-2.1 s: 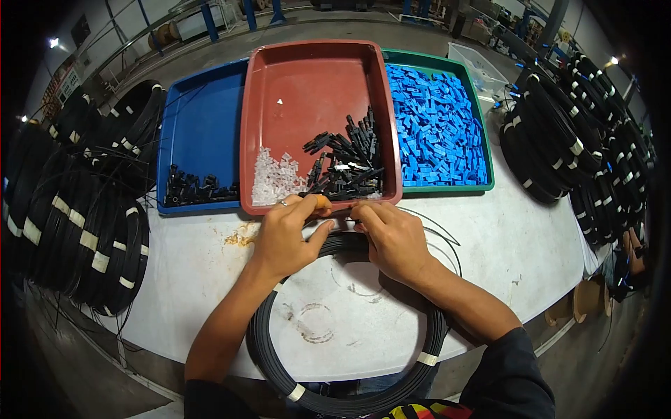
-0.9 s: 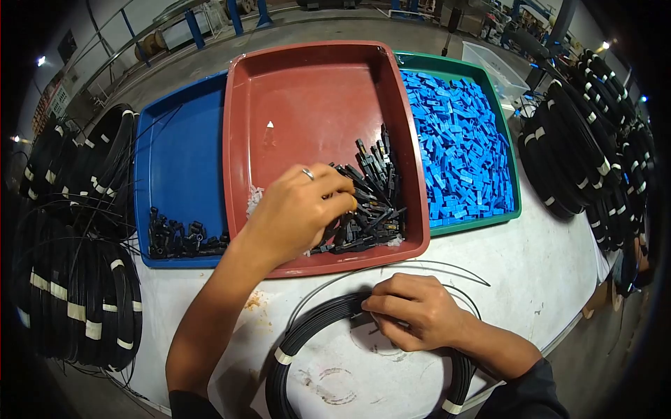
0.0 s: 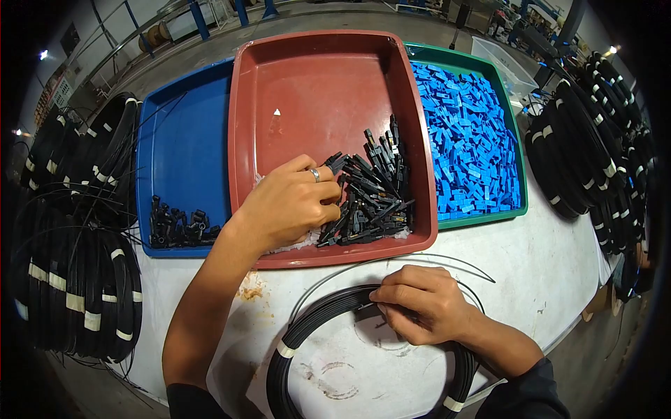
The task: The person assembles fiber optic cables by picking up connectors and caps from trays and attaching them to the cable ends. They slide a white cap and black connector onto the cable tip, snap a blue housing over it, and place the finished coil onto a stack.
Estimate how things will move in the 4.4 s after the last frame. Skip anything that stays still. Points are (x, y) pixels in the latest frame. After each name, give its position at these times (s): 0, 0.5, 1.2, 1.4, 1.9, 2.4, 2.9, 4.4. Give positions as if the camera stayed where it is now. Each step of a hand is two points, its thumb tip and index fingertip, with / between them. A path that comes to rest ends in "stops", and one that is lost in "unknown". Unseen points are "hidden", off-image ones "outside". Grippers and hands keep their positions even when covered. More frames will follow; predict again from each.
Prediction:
coiled black fiber optic cable: (371, 362) (371, 364) (376, 398) stops
black connector body: hidden hidden (354, 299) (352, 303) (354, 304) (360, 310) (361, 308) (366, 310)
left hand: (321, 218)/(330, 215) (329, 219)/(332, 204) (358, 304)/(360, 282) (359, 310)/(358, 293) (359, 313)/(354, 299) (362, 317)/(353, 310) (363, 317)/(350, 306) (356, 309)/(356, 295)
right hand: (389, 306)/(376, 297) (389, 308)/(378, 297) (403, 320)/(391, 315) (404, 325)/(387, 320) (405, 324)/(386, 315) (404, 321)/(392, 315) (407, 320)/(391, 315) (398, 326)/(388, 319)

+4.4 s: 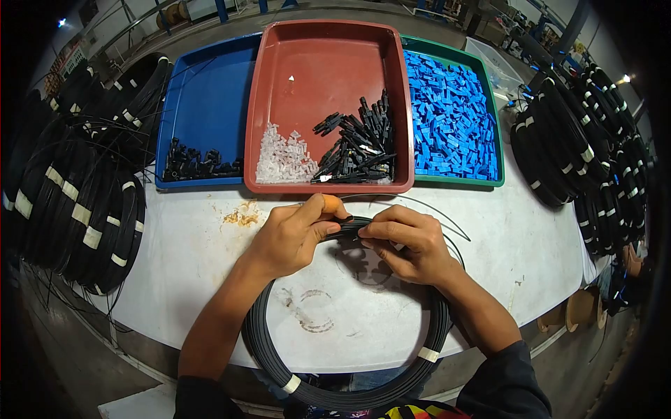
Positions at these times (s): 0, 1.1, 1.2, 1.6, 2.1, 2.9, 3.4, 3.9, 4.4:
black connector body: (346, 224) (351, 226) (353, 225) (353, 226) (360, 233) (355, 228) (359, 231) (364, 244) (358, 242)
left hand: (337, 223)/(338, 208) (347, 235)/(336, 202) (347, 234)/(334, 210) (350, 236)/(338, 215) (352, 238)/(342, 220) (350, 234)/(338, 214) (351, 241)/(349, 223) (354, 252)/(357, 241) (352, 249)/(353, 241)
right hand: (374, 246)/(365, 232) (375, 239)/(368, 226) (374, 236)/(368, 224) (373, 237)/(366, 221) (374, 237)/(367, 226) (369, 238)/(366, 225) (369, 238)/(369, 228) (367, 247)/(373, 247) (364, 249)/(367, 244)

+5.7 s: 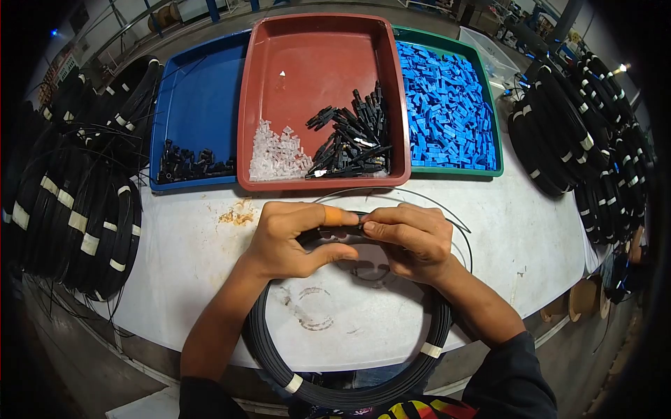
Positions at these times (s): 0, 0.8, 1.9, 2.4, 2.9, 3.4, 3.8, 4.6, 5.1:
coiled black fiber optic cable: (347, 312) (345, 311) (348, 307) (350, 314) (347, 314) (337, 301) (335, 300) (335, 279) (343, 300)
black connector body: (359, 224) (357, 225) (352, 224) (341, 227) (341, 225) (340, 234) (343, 229) (343, 238) (350, 220)
left hand: (351, 243)/(349, 224) (346, 237)/(346, 234) (340, 238)/(343, 234) (338, 239)/(338, 223) (336, 233)/(324, 194) (337, 236)/(324, 217) (329, 227)/(323, 207) (273, 129)/(285, 123) (306, 157)/(302, 128)
right hand: (375, 236)/(367, 227) (370, 228)/(372, 218) (366, 235)/(364, 222) (378, 244)/(355, 227) (379, 240)/(350, 225) (374, 249)/(347, 231) (375, 248)/(350, 232) (375, 248)/(353, 231) (378, 231)/(362, 215)

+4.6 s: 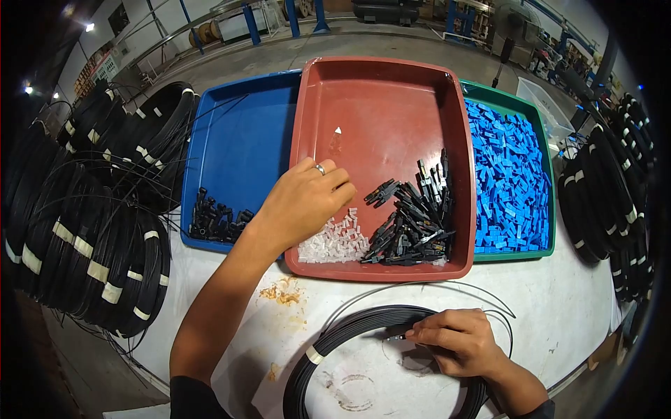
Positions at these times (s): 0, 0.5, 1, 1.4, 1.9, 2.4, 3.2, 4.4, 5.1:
coiled black fiber optic cable: (385, 377) (389, 396) (395, 412) (397, 408) (393, 408) (393, 407) (389, 407) stops
black connector body: (397, 337) (409, 323) (426, 318) (418, 319) (416, 319) (414, 319) (415, 322) (409, 336) (408, 334)
small translucent white cap: hidden (380, 251) (402, 309) (407, 316) (408, 318) (407, 319) (411, 324) (399, 338) (399, 337)
left hand: (327, 202)/(342, 197) (371, 256)/(369, 221) (393, 316)/(390, 277) (395, 321)/(396, 289) (394, 322)/(396, 299) (394, 320)/(397, 304) (400, 328)/(405, 311) (392, 340)/(419, 322) (391, 337)/(417, 319)
right hand: (428, 347)/(411, 335) (434, 333)/(423, 322) (440, 325)/(439, 317) (439, 327)/(435, 318) (437, 324)/(432, 319) (439, 324)/(431, 321) (436, 324)/(431, 320) (425, 335)/(433, 330) (422, 332)/(435, 327)

